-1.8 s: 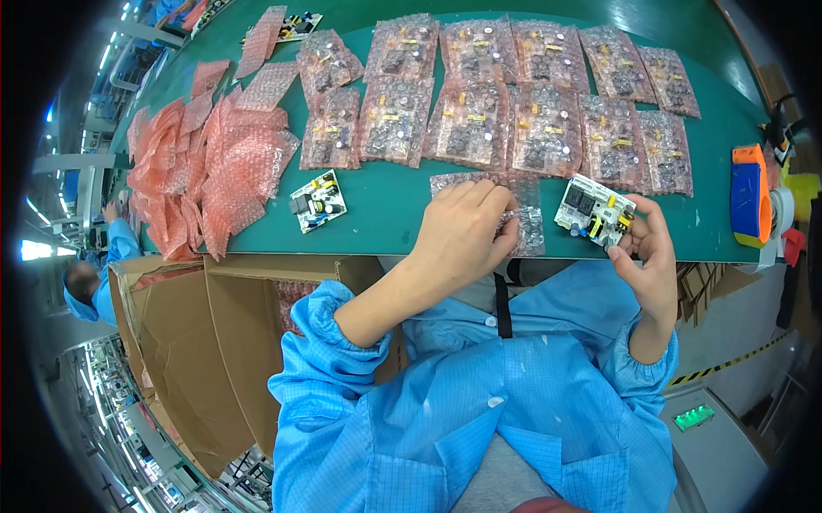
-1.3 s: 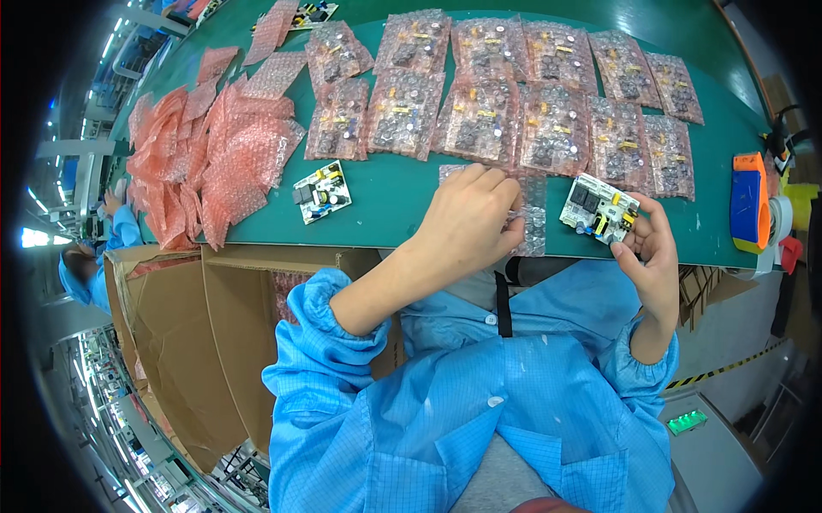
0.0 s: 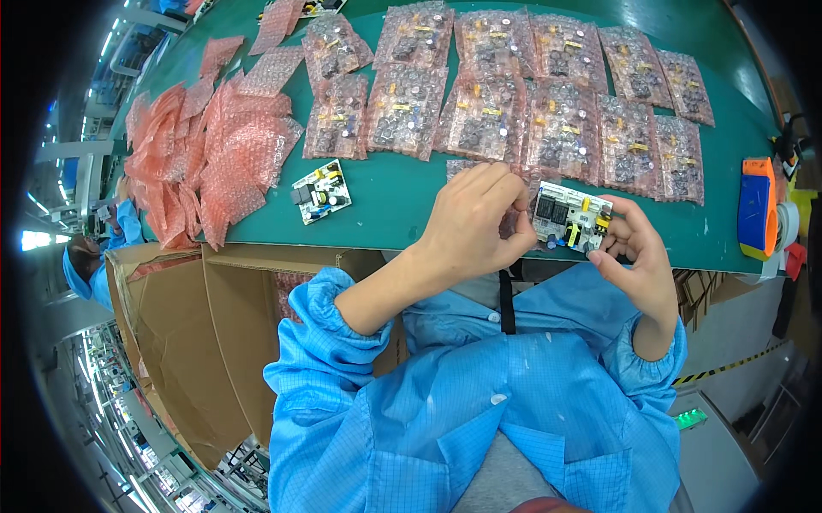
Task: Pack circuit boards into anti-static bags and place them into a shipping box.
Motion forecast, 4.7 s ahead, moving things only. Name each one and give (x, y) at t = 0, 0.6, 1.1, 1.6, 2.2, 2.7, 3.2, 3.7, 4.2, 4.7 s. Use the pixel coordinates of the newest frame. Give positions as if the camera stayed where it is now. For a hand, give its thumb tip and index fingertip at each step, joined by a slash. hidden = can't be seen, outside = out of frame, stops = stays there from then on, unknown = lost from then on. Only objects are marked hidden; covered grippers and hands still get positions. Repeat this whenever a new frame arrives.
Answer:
white circuit board: (572, 218) (570, 216) (568, 219) (564, 220) (572, 220) (564, 225) (561, 219) (558, 227) (558, 231) (547, 221)
pink bubble bag: (503, 203) (510, 205) (511, 206) (513, 206) (522, 209) (527, 207) (530, 210) (529, 222) (536, 227) (540, 216)
left hand: (518, 213)/(515, 206) (524, 217)/(523, 211) (524, 218)/(523, 213) (524, 218)/(523, 213) (524, 214)/(526, 210) (532, 230)/(538, 227) (531, 228)/(539, 222) (529, 225)/(533, 222) (537, 235)/(541, 233) (539, 244)/(547, 237)
right hand: (592, 257)/(597, 200) (588, 249)/(597, 193) (591, 254)/(597, 190) (582, 250)/(590, 193) (591, 247)/(598, 193) (577, 260)/(585, 203) (573, 246)/(586, 180) (565, 256)/(577, 204) (560, 259)/(575, 193) (546, 251)/(560, 185)

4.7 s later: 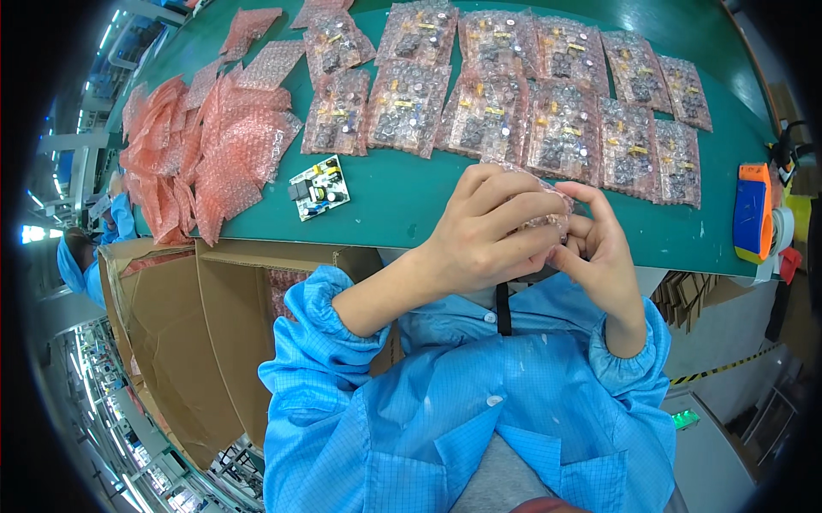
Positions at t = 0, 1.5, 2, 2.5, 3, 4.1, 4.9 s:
white circuit board: (546, 221) (537, 215) (538, 201) (669, 212) (714, 183) (708, 179) (704, 176)
pink bubble bag: (539, 215) (537, 215) (546, 202) (670, 209) (714, 183) (708, 179) (704, 176)
left hand: (538, 243)/(547, 236) (543, 214)/(554, 191) (524, 200)/(539, 154) (537, 224)/(551, 216) (516, 187)/(524, 154) (534, 223)/(547, 223) (528, 224)/(550, 219)
right hand: (544, 250)/(558, 185) (550, 248)/(566, 186) (557, 245)/(577, 177) (684, 220)/(682, 189) (729, 173)/(729, 175) (729, 172)/(728, 170) (726, 120)/(729, 109)

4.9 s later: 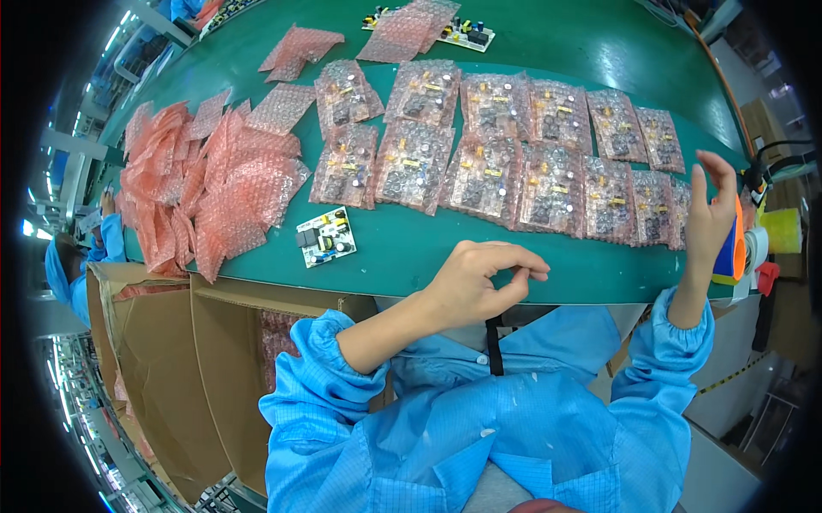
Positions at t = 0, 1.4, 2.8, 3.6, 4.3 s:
white circuit board: (378, 19) (378, 19) (545, 292) (502, 268) (502, 280)
white circuit board: hidden (439, 21) (560, 279) (527, 264) (528, 272)
white circuit board: (473, 35) hidden (621, 306) (627, 278) (634, 279)
left hand: (523, 275)/(542, 270) (540, 249)/(551, 239) (513, 302)/(547, 255) (491, 290)/(508, 253) (503, 293)/(529, 236)
right hand: (699, 166)/(702, 155) (421, 18)/outside (604, 320)/(618, 278) (604, 311)/(629, 253) (536, 302)/(537, 253)

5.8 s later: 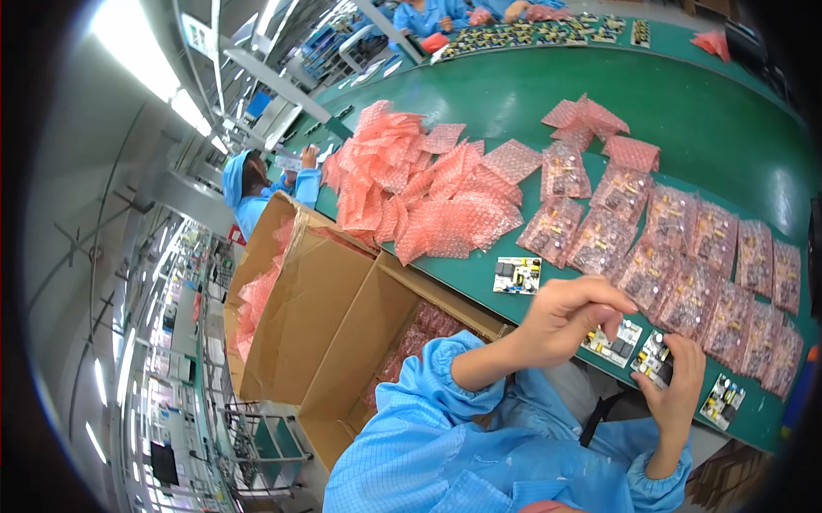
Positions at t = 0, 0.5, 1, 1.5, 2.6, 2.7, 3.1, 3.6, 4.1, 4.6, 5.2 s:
left hand: (616, 315)/(631, 315) (653, 421)/(649, 452) unknown

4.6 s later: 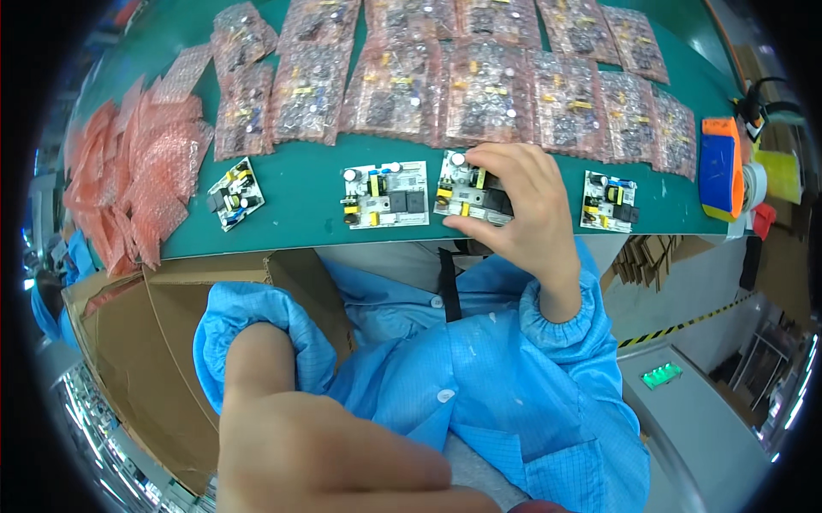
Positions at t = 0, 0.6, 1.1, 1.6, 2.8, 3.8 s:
white circuit board: (473, 189) (464, 188) (469, 189) (460, 188) (516, 207) (557, 180)
pink bubble bag: hidden hidden hidden outside (471, 191) (514, 205)
left hand: outside outside (90, 79)/(124, 29) outside (450, 240)/(457, 244) (484, 236)/(524, 212)
right hand: (456, 221)/(472, 161) (449, 221)/(466, 161) (456, 221)/(471, 164) (447, 219)/(465, 162) (491, 218)/(518, 164) (549, 207)/(577, 159)

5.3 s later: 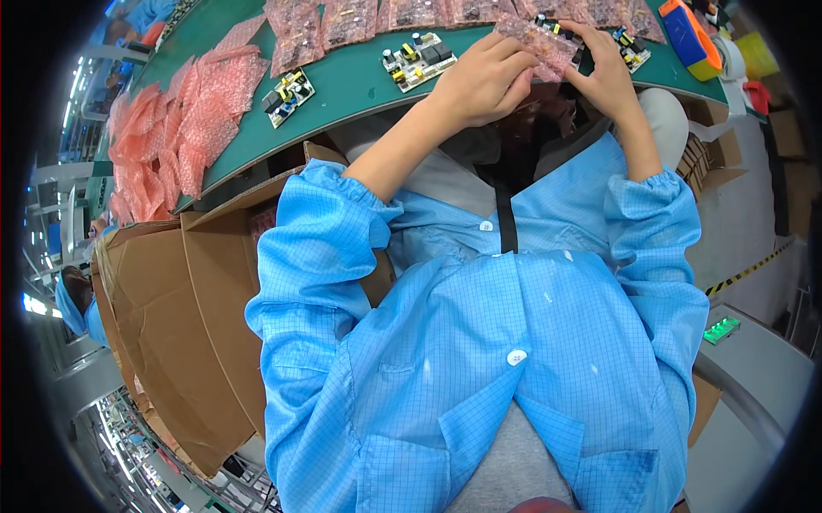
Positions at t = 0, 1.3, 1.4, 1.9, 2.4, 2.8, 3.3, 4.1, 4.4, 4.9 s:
white circuit board: (560, 38) (563, 47) (563, 48) (570, 52) (567, 52) (552, 48) (553, 52) (556, 58) (563, 61) (573, 65)
pink bubble bag: (537, 49) (537, 55) (536, 54) (536, 50) (527, 60) (522, 63) (514, 62) stops
bunch of pink bubble bags: outside outside outside outside outside outside outside outside (174, 39) (219, 45)
left hand: (528, 76)/(536, 64) (524, 83)/(531, 71) (525, 84)/(531, 71) (527, 82)/(531, 72) (518, 100)/(524, 84) (517, 105)/(530, 80) outside outside (167, 35)/(156, 38) (220, 57)/(202, 40)
right hand: (567, 63)/(562, 21) (561, 74)/(566, 32) (561, 75)/(567, 33) (561, 75)/(570, 33) (561, 74)/(574, 35) (538, 57)/(565, 33) (537, 63)/(566, 34) (542, 68)/(567, 36) (549, 67)/(569, 36) (556, 71)/(573, 42)

